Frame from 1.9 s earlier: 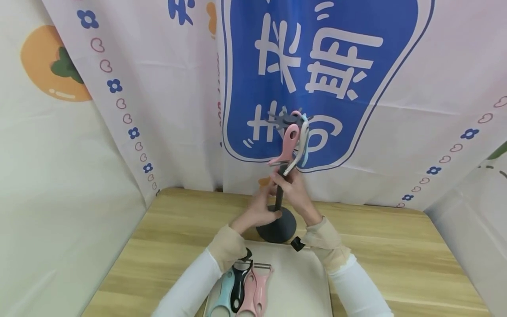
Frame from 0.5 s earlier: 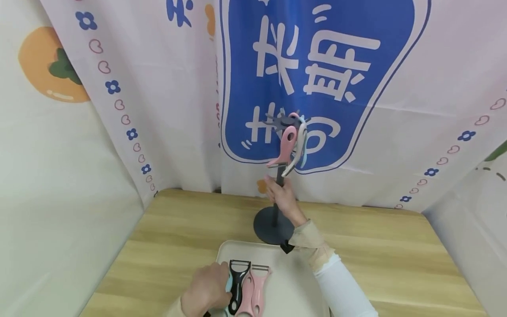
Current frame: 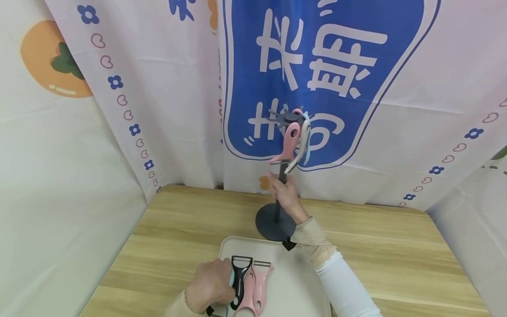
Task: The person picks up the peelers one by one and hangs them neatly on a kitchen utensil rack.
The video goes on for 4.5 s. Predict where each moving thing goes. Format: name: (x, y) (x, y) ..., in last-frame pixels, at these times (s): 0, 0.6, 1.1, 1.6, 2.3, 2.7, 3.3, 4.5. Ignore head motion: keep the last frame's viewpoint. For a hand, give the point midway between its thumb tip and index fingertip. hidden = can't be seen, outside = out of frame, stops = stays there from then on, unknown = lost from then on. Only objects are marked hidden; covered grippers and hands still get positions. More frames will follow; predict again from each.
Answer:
light blue peeler: (232, 278) (225, 259) (230, 209) (238, 176) (256, 151) (267, 144) (273, 143) (276, 147)
left hand: (220, 284) (220, 258) (224, 207) (231, 175) (249, 154) (260, 149) (265, 147) (248, 184)

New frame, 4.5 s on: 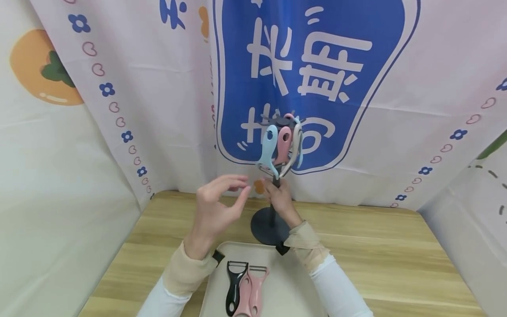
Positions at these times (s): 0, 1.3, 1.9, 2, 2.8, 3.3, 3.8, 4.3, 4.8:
black peeler: (234, 286) (231, 290) (230, 290) (229, 290) (232, 261) (240, 228) (238, 196) (241, 159) (246, 145)
left hand: (241, 188) (227, 288) (227, 291) (227, 289) (227, 261) (235, 231) (234, 198) (233, 162) (237, 150)

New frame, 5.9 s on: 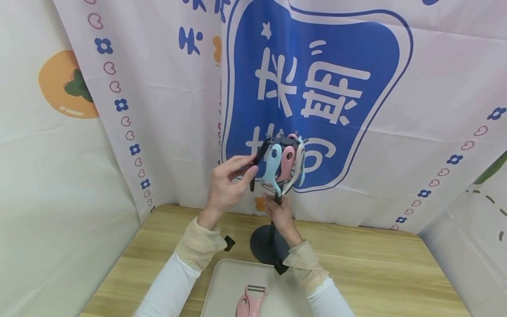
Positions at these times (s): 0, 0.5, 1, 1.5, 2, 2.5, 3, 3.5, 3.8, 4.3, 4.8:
pink peeler: (242, 307) (242, 307) (242, 307) (242, 307) (242, 307) (242, 308) (241, 310) (239, 308) (237, 309) (235, 300) (230, 276)
left hand: (249, 163) (254, 163) (247, 170) (246, 209) (242, 254) (241, 293) (236, 303) (233, 307) (228, 310) (226, 302) (227, 266)

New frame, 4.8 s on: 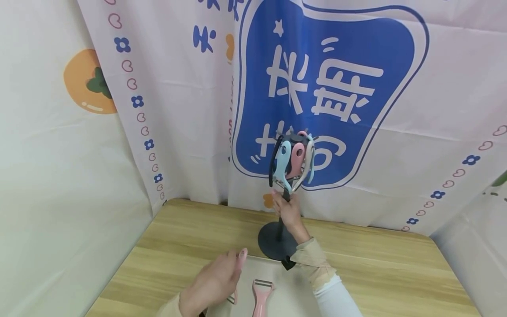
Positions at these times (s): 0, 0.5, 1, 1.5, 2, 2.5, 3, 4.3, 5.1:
pink peeler: (238, 269) (243, 238) (248, 196) (249, 154) (261, 142) (272, 142) (275, 144) (269, 156) (269, 156)
left hand: (235, 260) (239, 232) (243, 191) (244, 153) (254, 142) (263, 143) (268, 145) (258, 180) (265, 303)

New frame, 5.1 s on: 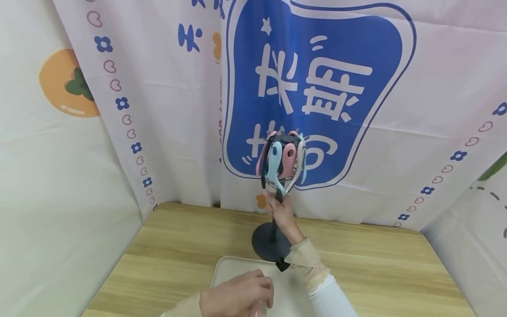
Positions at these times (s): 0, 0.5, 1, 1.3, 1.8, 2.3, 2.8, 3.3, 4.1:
pink peeler: (258, 308) (259, 308) (259, 308) (260, 308) (265, 295) (261, 268) (250, 227) (245, 197) (248, 157)
left hand: (260, 307) outside (255, 312) (258, 307) (257, 290) (260, 267) (245, 227) (237, 195) (241, 158)

